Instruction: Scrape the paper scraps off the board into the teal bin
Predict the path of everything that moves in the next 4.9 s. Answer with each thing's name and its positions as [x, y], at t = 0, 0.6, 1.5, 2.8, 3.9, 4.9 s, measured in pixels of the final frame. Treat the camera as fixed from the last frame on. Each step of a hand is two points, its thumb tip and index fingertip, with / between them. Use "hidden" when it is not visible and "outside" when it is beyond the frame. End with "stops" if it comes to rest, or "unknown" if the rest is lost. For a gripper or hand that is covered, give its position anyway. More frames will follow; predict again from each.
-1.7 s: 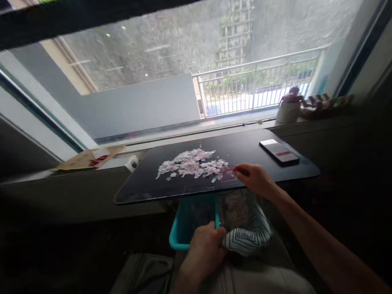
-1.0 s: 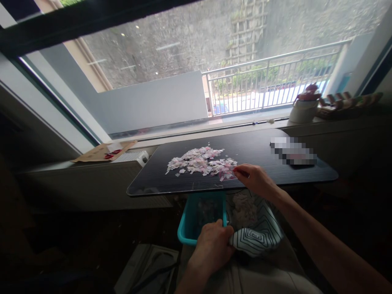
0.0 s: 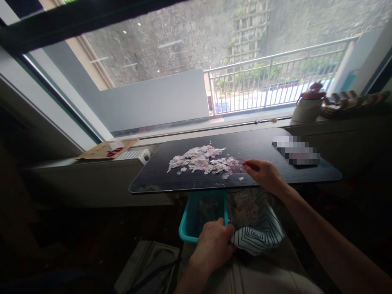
pink transparent protractor: [236, 167] [255, 174] [244, 169] [232, 177] [226, 177] [241, 169]
teal plastic bin: [204, 216] [204, 216] [209, 215] [210, 214] [210, 215] [201, 209]
striped fabric-lined container: [255, 223] [254, 223] [266, 225] [266, 226] [266, 226] [248, 216]
left hand: [232, 243]/[230, 241] [233, 240]/[229, 241] [241, 243]/[236, 242] [239, 243]/[235, 240] [240, 245]/[235, 240] [226, 229]/[224, 227]
right hand: [244, 167]/[242, 167] [264, 174]/[261, 173] [254, 170]/[250, 169] [242, 179]/[239, 181] [235, 180]/[232, 182] [250, 169]/[247, 168]

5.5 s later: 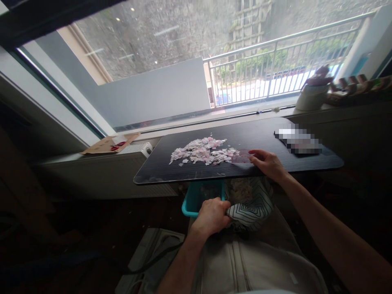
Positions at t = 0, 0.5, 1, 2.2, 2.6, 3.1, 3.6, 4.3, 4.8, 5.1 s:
striped fabric-lined container: [249, 203] [248, 202] [249, 201] [251, 198] [251, 199] [251, 199] [252, 212] [253, 212] [253, 213] [255, 215]
small white paper scrap: hidden [291, 271] hidden hidden hidden hidden hidden [240, 188] hidden hidden
left hand: [229, 216]/[227, 214] [230, 214]/[227, 212] [231, 212]/[228, 212] [228, 214]/[228, 214] [229, 215]/[229, 213] [230, 214]/[229, 213] [229, 225]/[229, 222] [232, 224]/[230, 221] [231, 224]/[229, 222] [231, 228]/[230, 224]
right hand: [251, 158]/[249, 154] [281, 184]/[274, 182] unknown

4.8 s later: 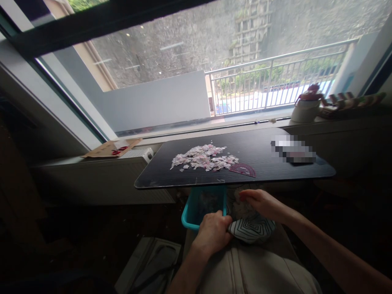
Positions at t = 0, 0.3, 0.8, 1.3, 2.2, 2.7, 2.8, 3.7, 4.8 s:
pink transparent protractor: [244, 170] [244, 170] [244, 170] [238, 168] [236, 167] [233, 161] [231, 163] [235, 161] [235, 166]
teal plastic bin: [205, 207] [205, 209] [204, 210] [200, 209] [194, 211] stops
striped fabric-lined container: [252, 220] [254, 222] [252, 219] [247, 214] [240, 212] stops
left hand: [230, 231]/[228, 229] [230, 234]/[229, 231] [229, 234]/[228, 232] [226, 231]/[224, 230] [219, 233]/[219, 231] stops
right hand: [245, 198]/[238, 198] [224, 190]/[217, 190] [218, 181]/[212, 181] [243, 170]/[241, 165] [244, 169]/[237, 162] [240, 161]/[237, 160] [239, 162]/[236, 161] [242, 163]/[241, 162] [244, 166]/[242, 167]

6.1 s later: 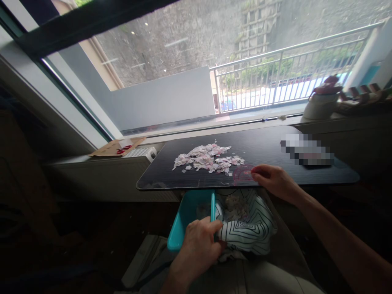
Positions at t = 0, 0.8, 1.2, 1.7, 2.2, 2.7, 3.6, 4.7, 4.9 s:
pink transparent protractor: [244, 174] [238, 168] [239, 172] [220, 176] [238, 166] [239, 176] [239, 185] [239, 182] [240, 180]
striped fabric-lined container: [246, 223] [247, 224] [247, 224] [255, 224] [251, 223] stops
left hand: [220, 241]/[219, 243] [222, 243]/[221, 243] [224, 244]/[222, 243] [232, 244]/[228, 241] [225, 244]/[223, 242] stops
right hand: [252, 176]/[251, 178] [247, 170]/[245, 171] [247, 172]/[245, 174] [225, 178]/[225, 181] [249, 167]/[246, 167] [245, 171]/[247, 178] [243, 181]/[242, 183] [246, 178]/[245, 179] [248, 175]/[247, 175]

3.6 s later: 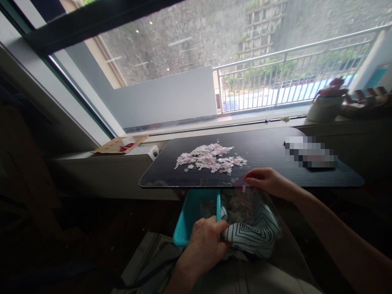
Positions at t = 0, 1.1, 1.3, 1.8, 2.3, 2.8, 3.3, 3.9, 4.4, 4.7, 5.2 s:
pink transparent protractor: [241, 185] [242, 181] [242, 180] [245, 170] [242, 169] [245, 171] [252, 176] [247, 172] [243, 177] [250, 174] [244, 180]
teal plastic bin: [198, 216] [199, 215] [199, 216] [201, 216] [203, 215] [217, 220] [231, 217] stops
striped fabric-lined container: [251, 223] [251, 222] [251, 223] [254, 223] [258, 225] [275, 228] [290, 230] stops
left hand: [226, 240]/[224, 240] [227, 241]/[225, 239] [227, 241]/[225, 239] [228, 244]/[227, 241] [233, 244]/[230, 241] [251, 248]/[251, 252] [268, 253]/[264, 248] [267, 255]/[261, 245] [267, 254]/[262, 246] [267, 252]/[262, 245] [267, 250]/[261, 244]
right hand: [245, 181]/[244, 183] [249, 178]/[247, 179] [251, 175]/[249, 175] [255, 168]/[255, 166] [251, 168]/[251, 166] [258, 173]/[256, 171] [265, 181]/[263, 178] [259, 178]/[258, 175] [254, 180]/[253, 178] [260, 178]/[259, 176] [255, 181]/[254, 179]

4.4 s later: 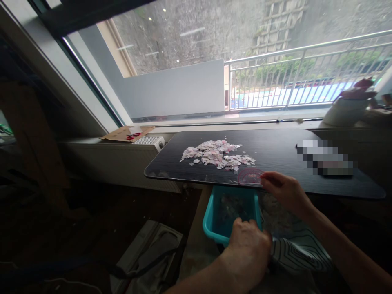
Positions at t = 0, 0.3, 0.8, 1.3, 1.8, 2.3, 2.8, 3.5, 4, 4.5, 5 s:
pink transparent protractor: [250, 176] [257, 174] [250, 179] [249, 173] [248, 179] [237, 173] [245, 162] [257, 164] [259, 167] [268, 178] [259, 167]
teal plastic bin: [233, 215] [231, 215] [232, 215] [231, 214] [228, 213] [211, 210] [198, 210] [198, 211] [198, 211] [204, 210] [211, 210]
striped fabric-lined container: [294, 235] [293, 234] [293, 235] [293, 234] [289, 231] [268, 224] [250, 220] [250, 221] [250, 221] [256, 222] [269, 224]
left hand: [269, 256]/[263, 247] [269, 254]/[263, 246] [269, 251]/[263, 245] [270, 253]/[263, 245] [263, 248]/[256, 241] [242, 238]/[238, 235] [226, 235]/[225, 234] [224, 238]/[224, 236] [224, 237]/[225, 236] [234, 233]/[231, 232] [242, 240]/[238, 236]
right hand: [261, 180]/[260, 178] [268, 179]/[267, 177] [262, 181]/[261, 179] [260, 179]/[258, 177] [260, 179]/[258, 178] [248, 176]/[246, 174] [255, 165]/[253, 162] [268, 167]/[266, 165] [271, 169]/[267, 167] [280, 179]/[276, 177] [272, 172]/[268, 169]

